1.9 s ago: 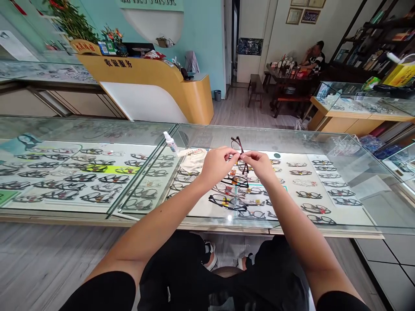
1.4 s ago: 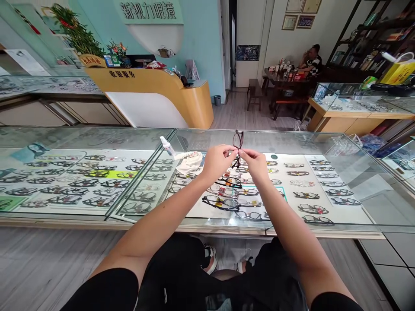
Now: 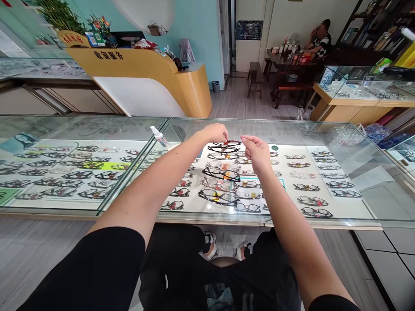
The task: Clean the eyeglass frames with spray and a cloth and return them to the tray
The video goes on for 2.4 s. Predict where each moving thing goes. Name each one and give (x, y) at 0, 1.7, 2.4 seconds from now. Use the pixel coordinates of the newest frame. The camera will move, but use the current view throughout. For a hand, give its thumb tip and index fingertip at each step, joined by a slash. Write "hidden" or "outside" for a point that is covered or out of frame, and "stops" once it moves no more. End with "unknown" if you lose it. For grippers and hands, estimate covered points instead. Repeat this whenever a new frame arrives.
right hand: (241, 138)/(241, 138) (251, 143)/(254, 145) (230, 139)/(231, 139)

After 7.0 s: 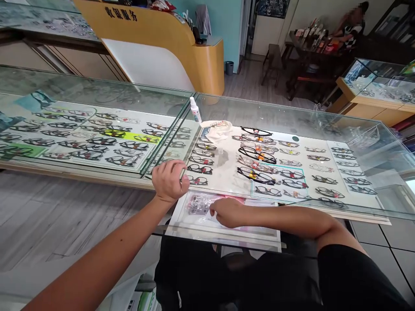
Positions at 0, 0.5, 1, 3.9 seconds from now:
thin black eyeglasses: (256, 131) (255, 132) (252, 125) (239, 145)
right hand: (218, 216)/(212, 216) (259, 128)/(256, 126) (258, 127)/(258, 126) (200, 206)/(203, 201)

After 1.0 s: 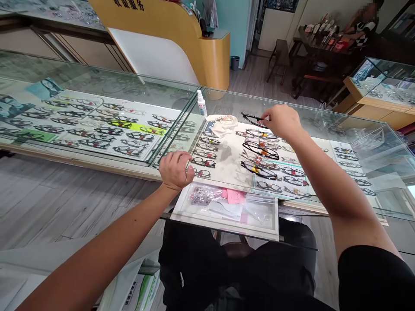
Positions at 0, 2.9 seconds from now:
thin black eyeglasses: (256, 120) (242, 139)
right hand: (262, 122)/(262, 121) (203, 196)/(206, 192)

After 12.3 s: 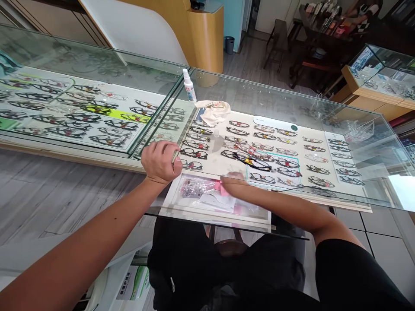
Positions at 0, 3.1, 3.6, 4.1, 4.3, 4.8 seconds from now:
black eyeglasses with yellow tag: (252, 162) (252, 162) (250, 161) (220, 203) (218, 195) (227, 172)
right hand: (217, 185)/(224, 182) (218, 193)/(219, 190) (254, 157)/(255, 156) (231, 199)/(233, 199) (226, 193)/(229, 195) (231, 174)/(233, 173)

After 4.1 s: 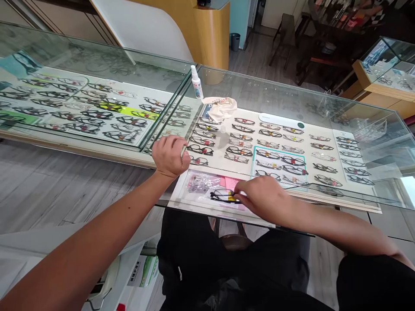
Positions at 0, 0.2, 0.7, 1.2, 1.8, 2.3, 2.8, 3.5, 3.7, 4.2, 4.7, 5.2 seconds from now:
black eyeglasses with yellow tag: (226, 197) (224, 190) (232, 168) stops
black eyeglasses with red tag: (198, 160) (198, 160) (198, 160) (198, 160) (198, 160) (193, 163) (209, 188) (253, 160) stops
dark oval eyeglasses with red tag: (200, 149) (200, 149) (200, 149) (200, 149) (200, 149) (200, 149) (200, 149) (200, 149) (200, 149) (198, 149) (194, 172) (219, 178)
left hand: (189, 151)/(187, 146) (189, 151)/(188, 146) (191, 151)/(188, 145) (191, 152)/(191, 145) (169, 138)/(160, 120) stops
right hand: (237, 193)/(239, 194) (231, 188)/(234, 190) (236, 171)/(238, 170) (234, 171)/(238, 167) (201, 164)/(205, 164) (193, 170)/(197, 165) (225, 184)/(225, 185) (261, 160)/(261, 158) (227, 184)/(227, 182) (201, 152)/(203, 153) (200, 171)/(202, 174) (234, 178)/(233, 177)

